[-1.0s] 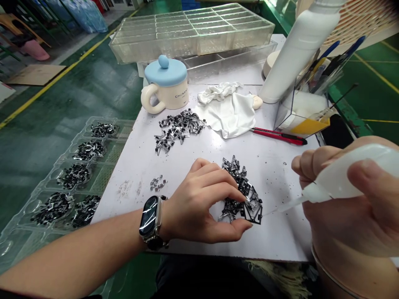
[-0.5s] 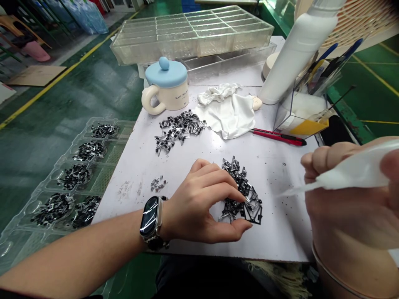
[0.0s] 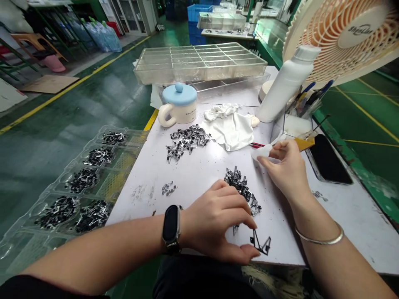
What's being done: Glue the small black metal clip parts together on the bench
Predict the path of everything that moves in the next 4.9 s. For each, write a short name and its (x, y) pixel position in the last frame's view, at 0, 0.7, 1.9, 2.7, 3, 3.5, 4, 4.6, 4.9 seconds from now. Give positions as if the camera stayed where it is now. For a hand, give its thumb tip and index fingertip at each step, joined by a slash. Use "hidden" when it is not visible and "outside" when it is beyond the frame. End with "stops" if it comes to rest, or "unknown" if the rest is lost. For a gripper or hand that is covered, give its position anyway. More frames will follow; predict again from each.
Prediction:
black V-shaped metal clip: (261, 244) hidden (251, 222) (248, 219) (249, 217) (252, 221) (254, 225) stops
left hand: (261, 254)/(255, 230) (258, 296)/(263, 281) (249, 226)/(246, 215) (247, 217)/(237, 213) (248, 218)/(237, 211) (251, 221)/(241, 214) (254, 227)/(246, 214) (256, 229)/(244, 217) (255, 230)/(245, 219)
right hand: (260, 158)/(278, 150) (170, 187)/(174, 188) (273, 214)/(277, 204) (260, 231)/(262, 218) (261, 228)/(266, 219) (256, 227)/(256, 219) (260, 230)/(260, 222) stops

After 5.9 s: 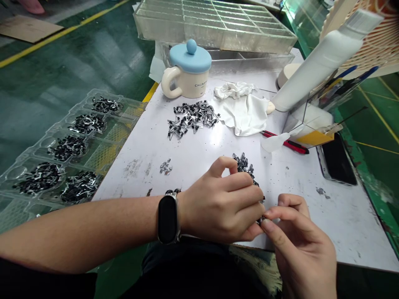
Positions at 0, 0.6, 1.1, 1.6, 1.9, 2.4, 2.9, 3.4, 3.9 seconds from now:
black V-shaped metal clip: (261, 220) (260, 222) (269, 226) (266, 225) (266, 225) (266, 223) (262, 223) (259, 223) (258, 223)
left hand: (270, 225)/(254, 208) (268, 226)/(253, 209) (272, 240)/(258, 212) (270, 239)/(259, 212) (270, 231)/(260, 211) (270, 236)/(256, 211) (273, 237)/(250, 210) (271, 235)/(254, 209) (269, 230)/(253, 210)
right hand: (264, 222)/(267, 215) (263, 225)/(266, 219) (275, 231)/(274, 220) (270, 230)/(262, 210) (265, 224)/(260, 210) (273, 225)/(268, 209) (264, 220)/(260, 216) (263, 222)/(255, 207) (261, 221)/(256, 209)

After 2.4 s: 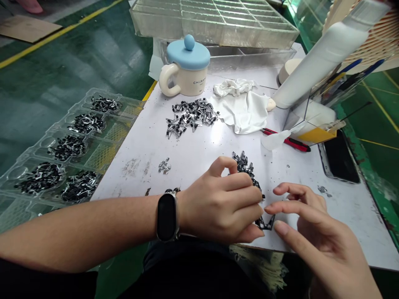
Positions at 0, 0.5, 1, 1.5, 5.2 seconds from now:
black V-shaped metal clip: (266, 223) (262, 222) (259, 222) (258, 222) (261, 218)
left hand: (269, 235)/(255, 210) (272, 237)/(250, 209) (271, 235)/(254, 208) (268, 230)/(252, 209) (258, 221)/(252, 207)
right hand: (273, 224)/(267, 208) (264, 219)/(259, 215) (263, 221)/(254, 206) (261, 220)/(256, 208) outside

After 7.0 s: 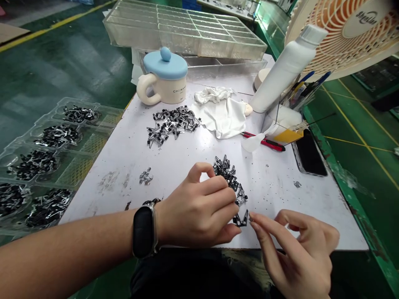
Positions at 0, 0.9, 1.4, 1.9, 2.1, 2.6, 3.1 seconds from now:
black V-shaped metal clip: (241, 219) (241, 221) (241, 222) (244, 227) (247, 231) (254, 233) (258, 234)
left hand: (242, 227)/(233, 213) (244, 227)/(234, 212) (244, 229)/(233, 214) (247, 237)/(235, 216) (247, 240)/(240, 218) (254, 243)/(246, 218) (259, 244)/(259, 223)
right hand: (259, 222)/(257, 213) (257, 222)/(255, 213) (257, 223)/(256, 215) (252, 229)/(255, 226) (255, 230)/(267, 224) (260, 240)/(266, 223) (263, 236)/(270, 226)

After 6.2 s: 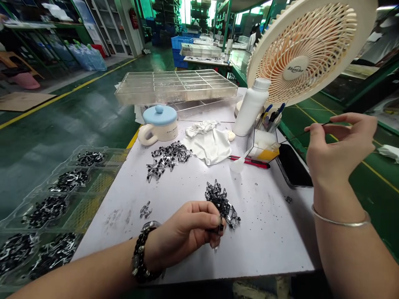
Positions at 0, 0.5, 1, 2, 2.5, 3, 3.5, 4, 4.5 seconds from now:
black V-shaped metal clip: (220, 227) (222, 232) (227, 235) hidden hidden hidden hidden hidden hidden
black V-shaped metal clip: hidden hidden hidden hidden (231, 221) (239, 245) (229, 216) (204, 176) (205, 181)
left hand: (223, 222)/(215, 225) (225, 226)/(220, 227) (232, 241)/(228, 235) unknown

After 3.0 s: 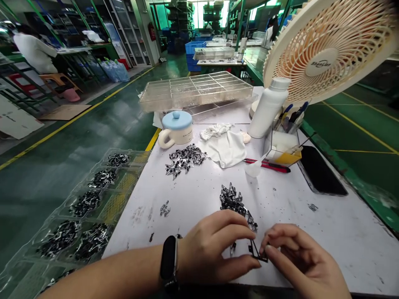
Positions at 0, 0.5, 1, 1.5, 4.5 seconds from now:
small translucent glue bottle: (253, 169) (253, 169) (253, 169) (253, 169) (285, 175)
black V-shaped metal clip: (257, 252) (246, 221) (220, 179) (222, 185) (244, 237)
left hand: (260, 269)/(257, 241) (238, 223)/(234, 205) (219, 184)/(214, 173) (222, 190)/(217, 178) (245, 246)/(243, 228)
right hand: (266, 245)/(267, 238) (258, 223)/(258, 214) (221, 244)/(218, 199) (254, 199)/(259, 183) (285, 179)/(302, 182)

